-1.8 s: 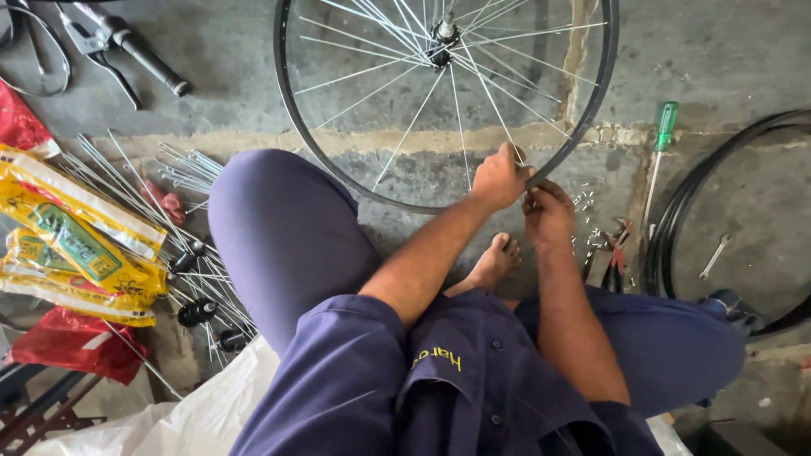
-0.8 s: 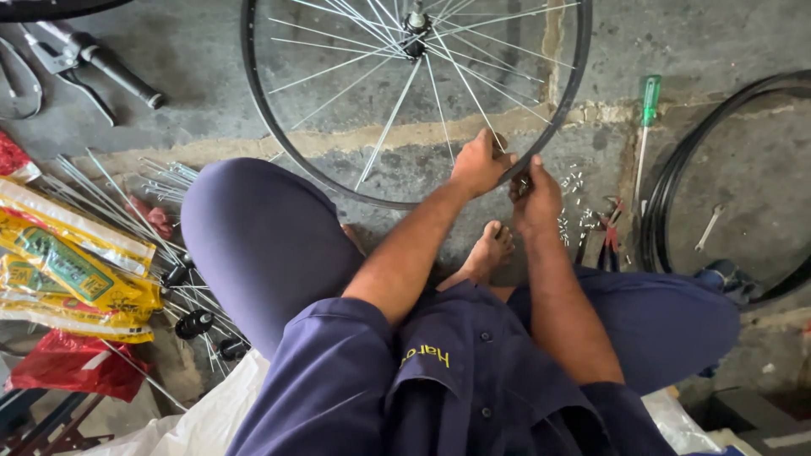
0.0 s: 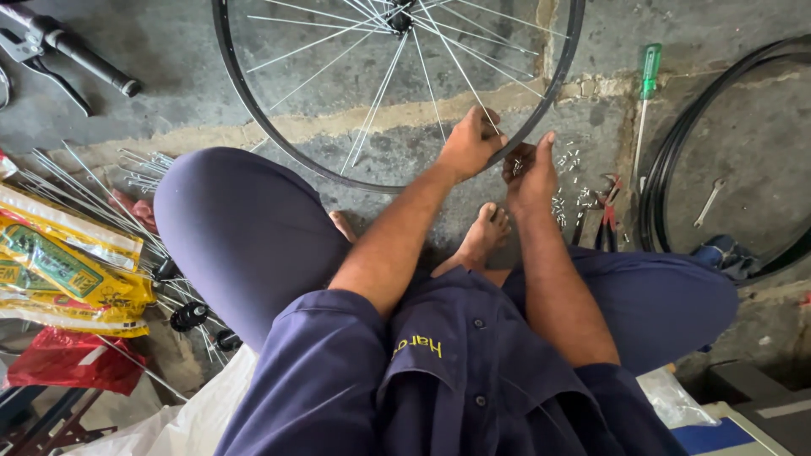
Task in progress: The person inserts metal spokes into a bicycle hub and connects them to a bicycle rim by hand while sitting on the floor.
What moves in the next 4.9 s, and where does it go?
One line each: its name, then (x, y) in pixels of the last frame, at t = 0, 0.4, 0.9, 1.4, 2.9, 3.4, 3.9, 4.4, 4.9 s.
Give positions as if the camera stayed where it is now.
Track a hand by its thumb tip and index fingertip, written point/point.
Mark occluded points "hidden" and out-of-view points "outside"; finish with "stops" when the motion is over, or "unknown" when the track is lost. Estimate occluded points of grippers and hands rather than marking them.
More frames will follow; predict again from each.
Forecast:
black bicycle wheel rim with hub: (398, 20) (395, 23) (402, 9) (409, 22) (404, 40) (404, 36) (368, 41) (375, 48) (373, 56)
silver metal spoke: hidden hidden hidden hidden (461, 106) (437, 96) stops
handful of small silver spoke nipples: (517, 166) (513, 167) hidden hidden hidden hidden (525, 180) (517, 176) (516, 184)
left hand: (507, 136)/(493, 121) (505, 135)/(487, 125) (457, 98)/(431, 86) (375, 43)/(374, 38) (422, 125)/(411, 130) (487, 154)/(485, 158) (490, 133)/(488, 138) stops
right hand: (555, 137)/(518, 149) (550, 137)/(513, 148) (506, 144)/(514, 153) (515, 145)/(525, 149) (522, 138)/(527, 143) (544, 117)/(548, 124) (531, 165)/(534, 159) (522, 165)/(524, 153) (515, 163)/(516, 160)

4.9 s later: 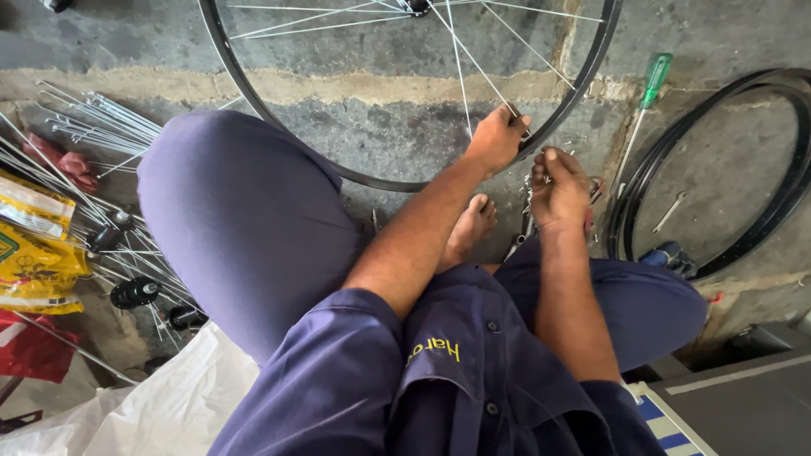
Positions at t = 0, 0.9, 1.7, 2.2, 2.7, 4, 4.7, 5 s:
black bicycle wheel rim with hub: (409, 5) (412, 2) outside outside outside outside outside outside
silver metal spoke: (476, 66) (475, 61) (472, 59) (480, 56) (479, 57) (474, 56) (492, 45) (492, 45)
silver metal spoke: (459, 68) (459, 68) (459, 68) (459, 68) (459, 68) (459, 68) (467, 45) (462, 60)
left hand: (527, 118)/(519, 121) (528, 117)/(519, 123) (532, 129)/(526, 137) (539, 118)/(534, 123) (539, 122)/(527, 135) (535, 118)/(513, 136) (505, 109)/(499, 77) (487, 145)/(483, 137)
right hand: (550, 155)/(550, 151) (535, 146)/(537, 137) (530, 144)/(534, 140) (547, 144)/(550, 135) (540, 137)/(543, 144) (540, 129)/(535, 128) (538, 126)/(535, 123) (553, 122)/(552, 117)

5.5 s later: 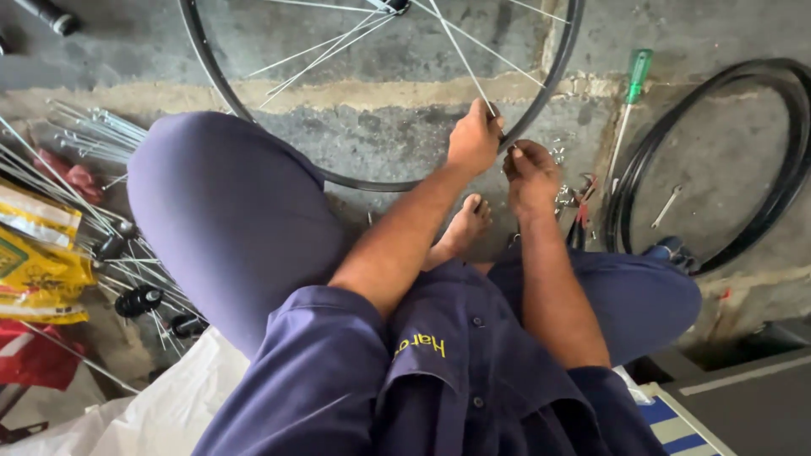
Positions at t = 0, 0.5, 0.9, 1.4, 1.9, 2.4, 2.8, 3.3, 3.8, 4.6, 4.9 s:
black bicycle wheel rim with hub: (383, 4) (385, 15) outside outside outside outside outside outside outside outside outside
silver metal spoke: (463, 57) (470, 60) (470, 52) (451, 32) (453, 31) (454, 34) (455, 29) (455, 29) (478, 58) stops
left hand: (499, 119)/(489, 117) (504, 119)/(494, 117) (509, 122)/(498, 111) (509, 119)/(491, 104) (509, 119)/(491, 103) (509, 117)/(489, 102) (511, 115)/(495, 98) (512, 114)/(496, 99) (374, 22)/outside (410, 22)/(404, 10) (391, 27)/(394, 16)
right hand: (517, 150)/(519, 143) (511, 146)/(513, 140) (512, 139)/(512, 135) (511, 136)/(509, 134) (510, 133)/(507, 131) (526, 128)/(514, 133) (531, 126)/(516, 127) (532, 124)/(517, 126) (520, 130)/(520, 136) stops

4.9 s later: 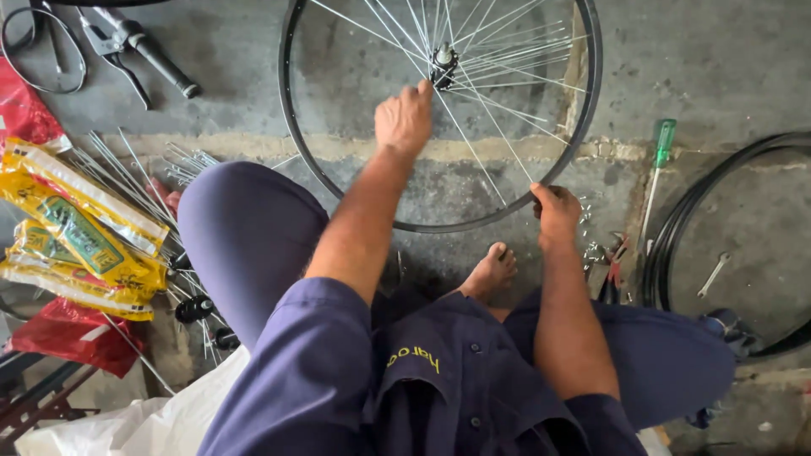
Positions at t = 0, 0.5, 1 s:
left hand: (417, 102)/(421, 94) (416, 64)/(415, 67) (406, 80)/(405, 78)

